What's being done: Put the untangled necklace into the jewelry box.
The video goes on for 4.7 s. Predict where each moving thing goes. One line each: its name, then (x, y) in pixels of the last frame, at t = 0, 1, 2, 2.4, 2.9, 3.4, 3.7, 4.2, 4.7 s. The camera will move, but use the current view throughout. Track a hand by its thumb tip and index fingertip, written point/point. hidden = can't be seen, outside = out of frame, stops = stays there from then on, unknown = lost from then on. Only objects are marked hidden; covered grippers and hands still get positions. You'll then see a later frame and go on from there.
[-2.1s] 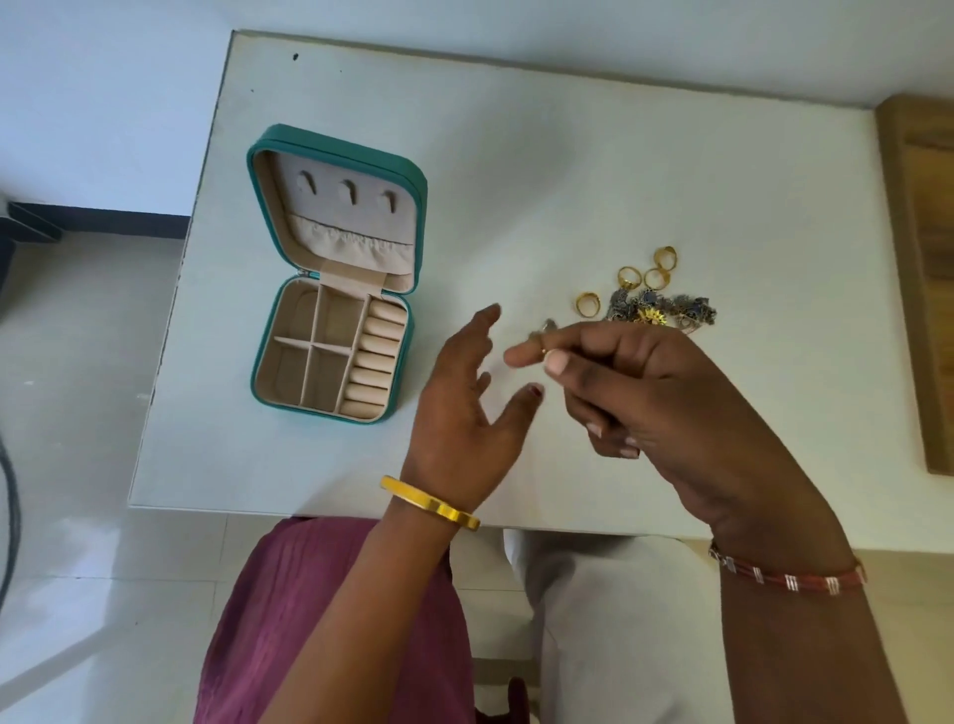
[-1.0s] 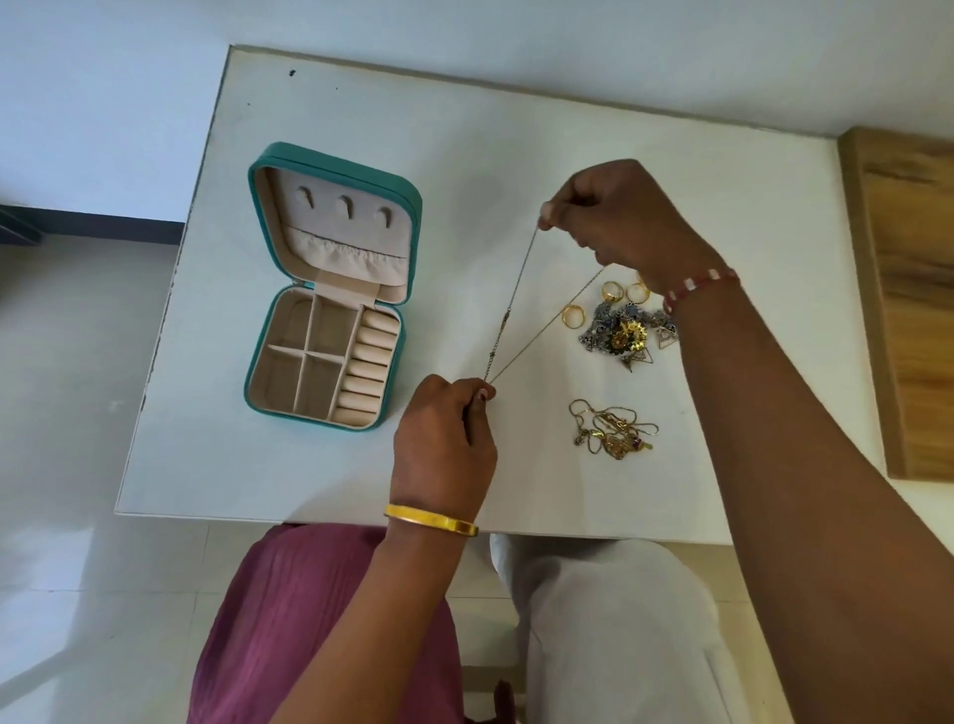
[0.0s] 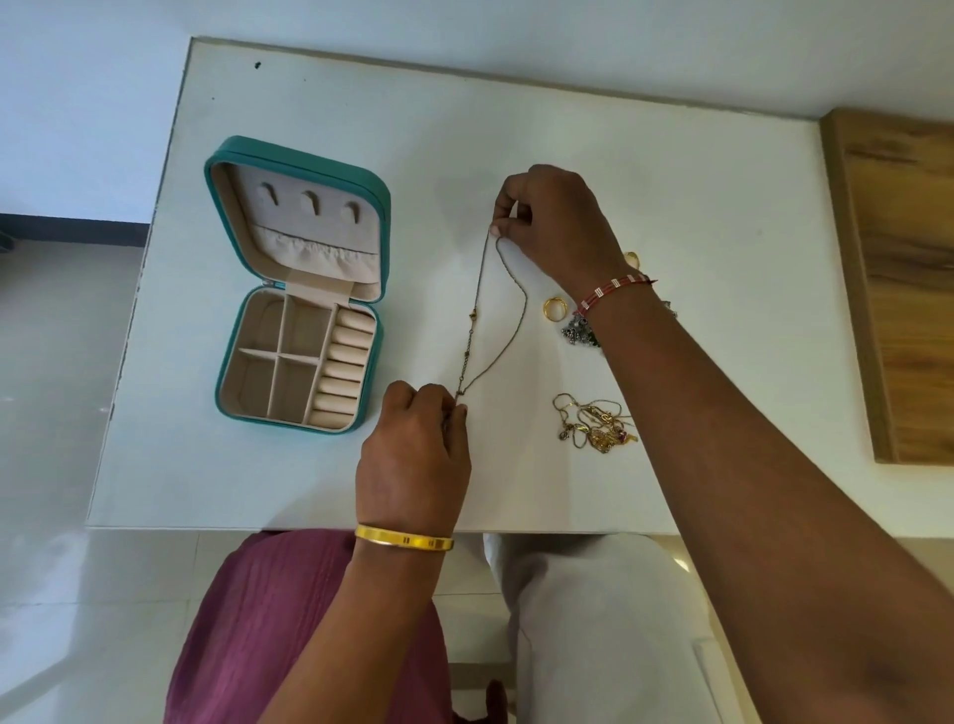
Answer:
beaded chain necklace with pendant: (489, 313) (548, 365) stops
thin light gold chain necklace: (598, 425) (572, 422) (606, 440) (596, 442) (559, 449) (537, 434) (531, 422) (521, 403) (528, 414)
gold chain necklace with charms: (593, 424) (567, 415) (606, 446) (587, 450) (550, 463) (566, 476) (571, 492) (557, 451) (543, 472)
left hand: (460, 398)/(446, 396) (493, 437)/(517, 422) (590, 418)/(602, 375) (546, 395)/(568, 402) (526, 370)/(557, 437) (479, 342)/(491, 400) (402, 305)/(411, 365) (426, 342)/(438, 397) (462, 393)/(483, 389)
right hand: (495, 220)/(499, 219) (583, 421)/(583, 411) (596, 386)/(608, 397) (628, 385)/(619, 380) (608, 406)/(576, 408) (628, 423)/(640, 463) (644, 396)/(648, 452) (660, 351)/(656, 376) (579, 353)/(568, 381)

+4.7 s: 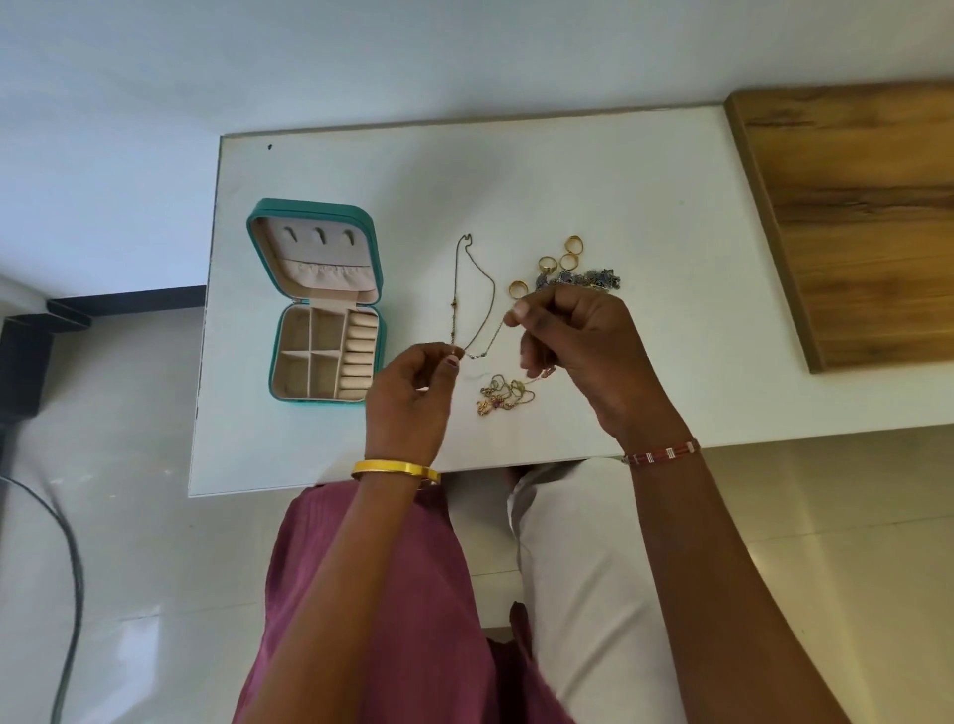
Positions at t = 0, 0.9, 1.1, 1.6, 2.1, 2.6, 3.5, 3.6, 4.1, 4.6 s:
thin light gold chain necklace: (486, 352) (540, 314) (519, 327) (452, 331) (440, 356) (445, 362) (466, 394) (464, 399) (451, 430) (437, 426)
gold chain necklace with charms: (505, 394) (503, 411) (503, 417) (508, 406) (511, 398) (570, 391) (560, 369) (562, 378) (496, 406) (502, 403)
left hand: (446, 355)/(461, 349) (550, 332)/(527, 318) (514, 308)/(536, 332) (396, 257)/(412, 263) (326, 306)/(337, 319) (324, 318)/(338, 322) (376, 394)/(400, 400) (362, 398)/(385, 401) (363, 394)/(387, 393) (339, 399)/(351, 393)
right hand: (515, 304)/(508, 323) (528, 250)/(521, 261) (536, 243)/(524, 256) (470, 400)/(468, 396) (516, 355)/(536, 366) (544, 369)/(539, 364) (582, 327)/(580, 327) (618, 312)/(618, 314) (498, 403)/(496, 399) (526, 404)/(515, 390)

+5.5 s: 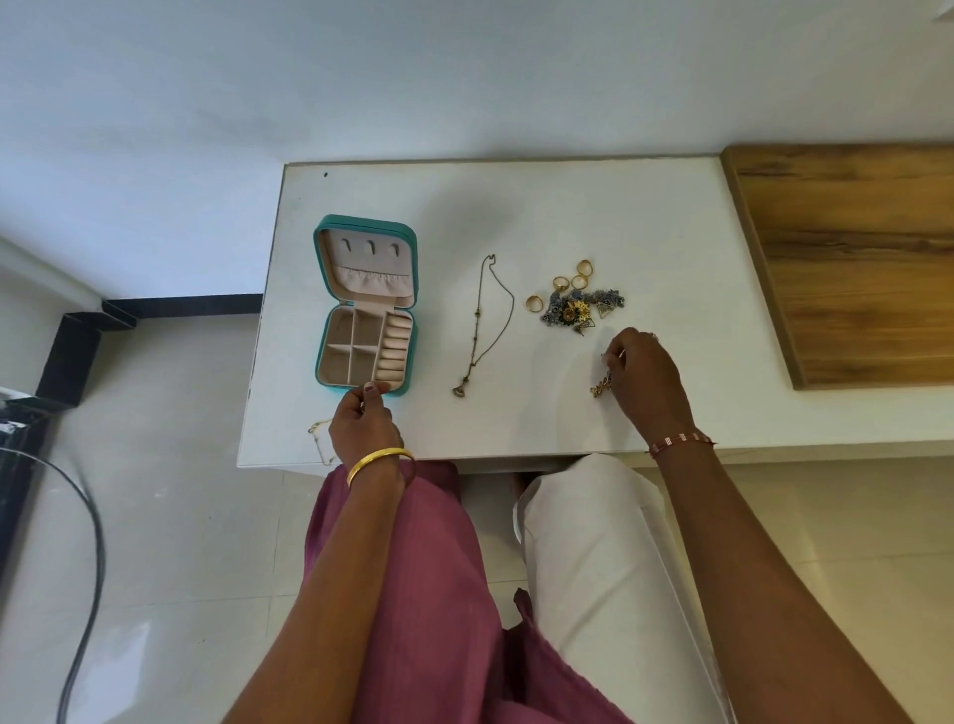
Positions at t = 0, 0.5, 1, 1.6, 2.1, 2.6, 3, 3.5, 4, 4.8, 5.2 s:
thin light gold chain necklace: (320, 437) (360, 418) (458, 384) (508, 365) (481, 322) stops
gold chain necklace with charms: (604, 384) (598, 372) (598, 372) (598, 372) (598, 372) (598, 372) (598, 372) (598, 372) (615, 363) (597, 366) (621, 463)
left hand: (365, 385)/(379, 383) (423, 385)/(447, 387) (415, 343)/(436, 340) (435, 398)/(450, 394) (446, 381)/(445, 371) (457, 375)/(452, 365) (450, 381)/(442, 364) (518, 390)/(534, 382) (549, 400)/(566, 392) (562, 334)/(581, 303) (550, 339)/(580, 333)
right hand: (614, 353)/(613, 357) (476, 380)/(461, 371) (481, 362)/(494, 393) (571, 295)/(560, 303) (499, 242)/(493, 255) (484, 259)/(487, 262) (496, 253)/(498, 250) (607, 342)/(605, 341) (608, 388)/(605, 382) (609, 310)/(590, 306) (619, 319)/(603, 316)

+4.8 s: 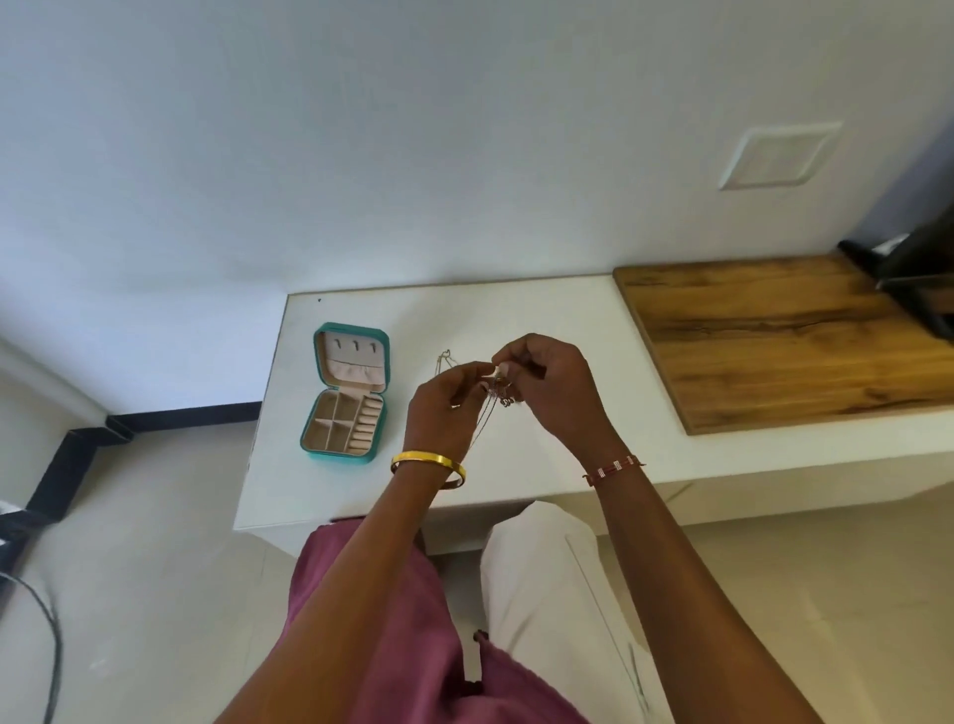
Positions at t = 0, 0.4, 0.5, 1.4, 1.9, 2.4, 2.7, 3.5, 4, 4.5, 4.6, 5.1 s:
gold chain necklace with charms: (495, 394) (488, 434) (482, 444) (416, 582) (427, 529) (403, 490) (429, 463) (430, 393) (428, 380) (415, 385) stops
left hand: (480, 384)/(492, 364) (459, 374)/(477, 370) (456, 368)/(470, 370) (426, 419)/(451, 415) (407, 423)/(427, 447) (350, 435)/(363, 432) (374, 455)/(386, 446) (403, 460)/(402, 449) (409, 453)/(407, 443) (395, 454)/(402, 444) (385, 453)/(395, 443) (293, 441)/(290, 427)
right hand: (507, 365)/(494, 362) (493, 357)/(481, 354) (475, 362)/(470, 363) (431, 403)/(452, 445) (438, 400)/(460, 441) (517, 397)/(538, 435) (520, 389)/(505, 398) (473, 345)/(467, 354) (454, 353)/(455, 356) (469, 347)/(458, 345) (460, 355)/(449, 354) (376, 429)/(388, 416)

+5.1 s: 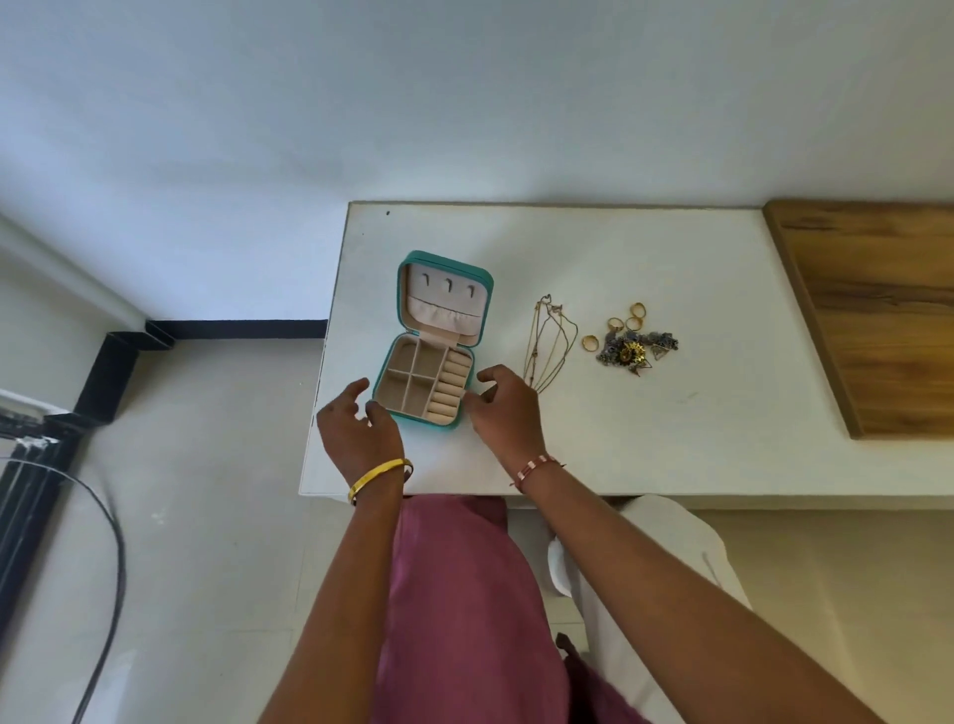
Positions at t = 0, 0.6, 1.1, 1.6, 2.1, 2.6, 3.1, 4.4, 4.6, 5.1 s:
beaded chain necklace with pendant: (546, 340) (546, 340) (546, 340) (541, 363) (542, 370) (554, 362) (607, 335) (708, 385) (702, 419) (696, 405)
left hand: (368, 400)/(362, 381) (435, 418)/(426, 398) (472, 426)/(477, 421) (476, 429)/(482, 422) (477, 429)/(480, 421) (488, 431)/(494, 424) (539, 393)/(552, 384) (670, 385)/(697, 377) (650, 426)/(653, 406) (561, 423)/(587, 433)
right hand: (465, 391)/(477, 375) (508, 371)/(503, 355) (570, 400)/(565, 391) (516, 416)/(518, 404) (542, 430)/(538, 425) (574, 370)/(573, 366) (646, 261)/(645, 261) (782, 313)/(777, 335) (803, 319)/(806, 343) (828, 325)/(816, 327)

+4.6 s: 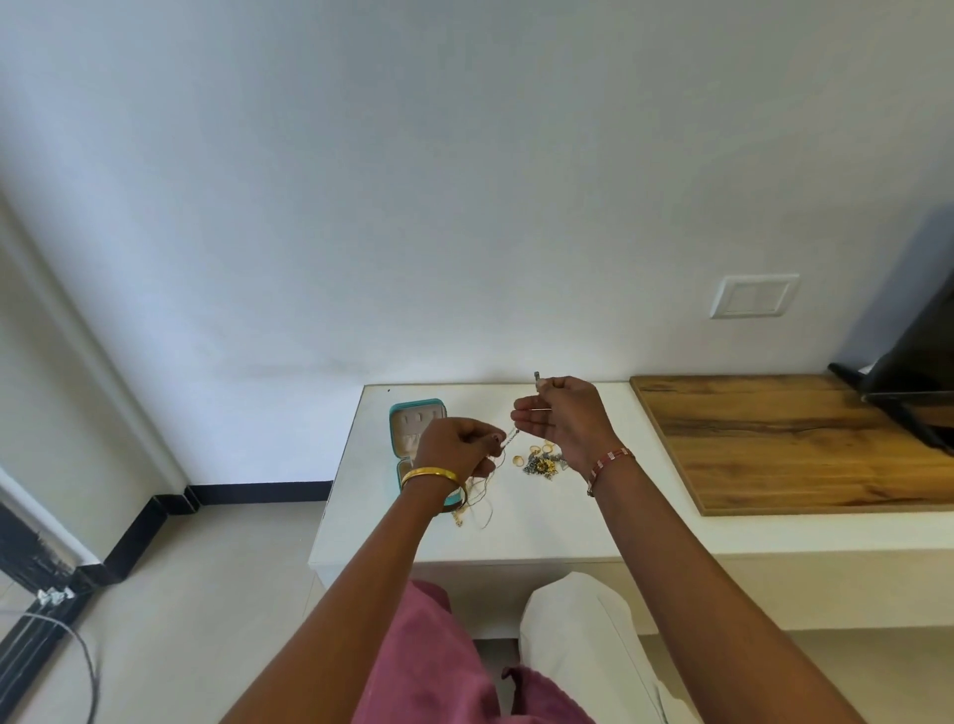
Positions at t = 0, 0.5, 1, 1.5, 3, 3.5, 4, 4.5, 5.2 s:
beaded chain necklace with pendant: (514, 430) (518, 431) (508, 425) (504, 459) (494, 486) (504, 473) (506, 473) (523, 487) (492, 477)
left hand: (492, 433)/(498, 431) (462, 446)/(475, 451) (505, 452)/(504, 431) (498, 433)/(503, 448) (476, 458)/(488, 467) (477, 467)/(484, 469) (497, 448)/(510, 437) (504, 469)/(526, 462) (497, 464)/(502, 435)
right hand: (537, 384)/(532, 388) (558, 391)/(556, 393) (504, 415)/(506, 418) (490, 439)/(501, 442) (514, 444)/(513, 457) (533, 413)/(527, 424) (520, 412)/(516, 424) (535, 424)/(530, 433) (500, 460)/(503, 456)

